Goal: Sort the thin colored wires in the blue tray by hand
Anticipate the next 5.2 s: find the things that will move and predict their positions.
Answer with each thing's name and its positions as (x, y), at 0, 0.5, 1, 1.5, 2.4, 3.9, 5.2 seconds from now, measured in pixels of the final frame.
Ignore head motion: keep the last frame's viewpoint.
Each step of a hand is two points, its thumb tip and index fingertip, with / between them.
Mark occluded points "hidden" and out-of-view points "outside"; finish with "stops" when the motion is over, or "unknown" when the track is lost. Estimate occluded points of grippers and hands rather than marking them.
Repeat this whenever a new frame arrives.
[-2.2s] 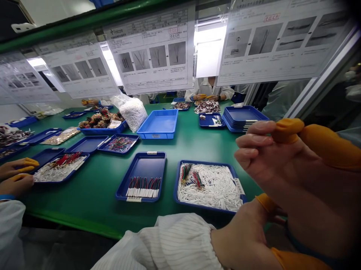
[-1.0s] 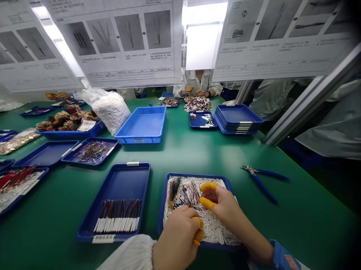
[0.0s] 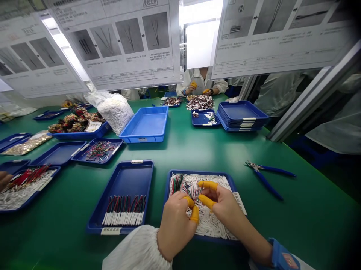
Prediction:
thin red, black and green wire set: (195, 197) (195, 197) (194, 198) (202, 192) (202, 196) (207, 198) (203, 201)
left hand: (190, 209)/(195, 215) (190, 207)/(193, 211) (188, 198)/(189, 197) (198, 208)/(199, 206) (201, 210)/(199, 212) (201, 213)/(202, 222) (202, 209)/(205, 206)
right hand: (199, 197)/(197, 187) (199, 198)/(198, 184) (204, 204)/(203, 200) (202, 198)/(201, 195) (208, 192)/(206, 191) (216, 183)/(214, 182) (203, 205)/(205, 203)

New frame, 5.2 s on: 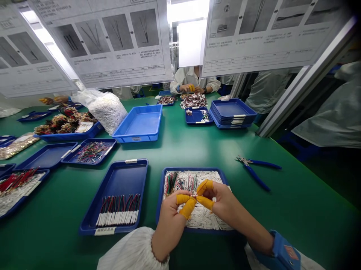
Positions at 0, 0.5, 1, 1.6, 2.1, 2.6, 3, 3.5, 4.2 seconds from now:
left hand: (195, 203)/(197, 200) (195, 204)/(198, 200) (194, 205)/(198, 199) (195, 209)/(202, 200) (195, 207)/(200, 204) (193, 205)/(198, 199) (192, 202)/(196, 196) (192, 203)/(197, 202) (194, 207)/(199, 208)
right hand: (196, 199)/(197, 197) (196, 198)/(198, 198) (198, 197)/(198, 196) (199, 197)/(197, 198) (196, 193)/(194, 183) (196, 194)/(190, 182) (202, 183)/(201, 179) (210, 177)/(208, 175) (212, 180)/(208, 179)

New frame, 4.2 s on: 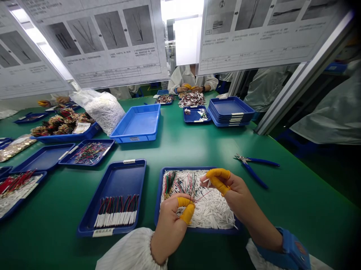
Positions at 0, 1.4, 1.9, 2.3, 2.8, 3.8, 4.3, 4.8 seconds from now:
thin red, black and green wire set: (195, 195) (192, 193) (192, 193) (193, 193) (193, 193) (195, 197) (201, 204) (202, 204)
small white tube sleeves: (207, 182) (209, 181) (208, 181) (203, 186) (199, 190) (204, 189) (207, 185) (203, 189)
left hand: (192, 207)/(197, 207) (191, 202)/(193, 201) (192, 204)/(193, 203) (192, 203)/(194, 203) (191, 206)/(195, 203) (194, 206)/(198, 206) (199, 213)/(201, 220) (198, 213)/(200, 217)
right hand: (209, 179)/(205, 178) (211, 177)/(211, 173) (211, 176)/(211, 172) (202, 185)/(203, 177) (201, 189)/(202, 179) (205, 184)/(204, 176) (209, 180)/(209, 171) (204, 188)/(203, 179)

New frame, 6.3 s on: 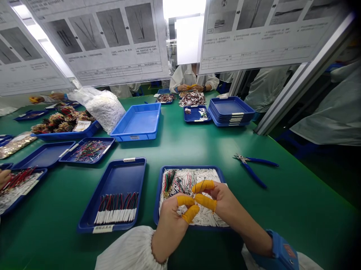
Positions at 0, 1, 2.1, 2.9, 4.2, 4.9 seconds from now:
thin red, black and green wire set: (195, 197) (193, 200) (196, 202) (195, 197) (93, 219) hidden
left hand: (198, 206)/(198, 207) (198, 207)/(194, 213) (200, 212)/(200, 217) (194, 206)/(195, 209) (81, 227)/(91, 212) (177, 206)/(184, 203)
right hand: (193, 198)/(195, 194) (194, 197)/(197, 202) (196, 198)/(200, 206) (204, 179)/(198, 189) (197, 199)/(188, 189) (195, 191)/(196, 182)

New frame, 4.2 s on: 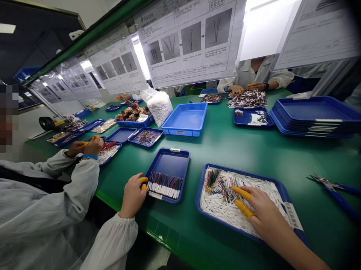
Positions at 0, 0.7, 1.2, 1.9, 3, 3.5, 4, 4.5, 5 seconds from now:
thin red, black and green wire set: hidden hidden (242, 194) (248, 194) (243, 197) (245, 201) (246, 202) (248, 207) (241, 198)
left hand: (142, 186)/(147, 179) (227, 197)/(235, 197) (238, 197)/(241, 197) (244, 202)/(243, 202) (242, 204)/(241, 211) (244, 211)/(238, 217) (247, 213)/(234, 219) (245, 217)/(240, 228) (240, 205)/(237, 213)
right hand: (245, 204)/(234, 191) (248, 192)/(250, 184) (240, 200)/(243, 195) (245, 195)/(245, 188) (245, 197)/(244, 194) (251, 191)/(248, 191) (256, 190)/(256, 192) (254, 195)/(254, 197) (254, 204)/(257, 207)

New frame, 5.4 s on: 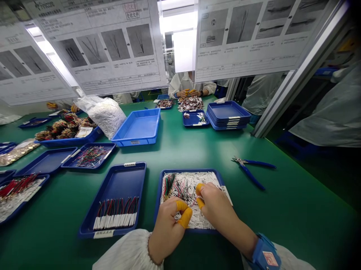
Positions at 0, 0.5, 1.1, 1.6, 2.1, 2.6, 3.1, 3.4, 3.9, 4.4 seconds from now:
thin red, black and green wire set: (190, 202) (188, 195) (188, 197) (194, 198) (197, 203) (195, 202) (192, 200) (193, 200) (195, 204) (196, 209)
small white tube sleeves: hidden hidden (198, 189) (205, 183) (205, 184) (201, 187) (206, 184) (201, 189) (205, 187) (205, 189)
left hand: (190, 210)/(189, 220) (190, 208)/(192, 202) (189, 207)/(192, 205) (190, 210)/(194, 209) (192, 214)/(195, 218) (191, 213)/(195, 215) (190, 210)/(191, 213) (190, 210)/(192, 213) (194, 215)/(194, 223) (195, 219)/(194, 229)
right hand: (204, 198)/(199, 200) (196, 194)/(193, 187) (197, 191)/(196, 180) (206, 183)/(207, 176) (206, 184)/(207, 176) (200, 191)/(200, 182) (205, 185)/(206, 177) (200, 191)/(199, 184) (207, 181)/(207, 175) (205, 182)/(207, 175)

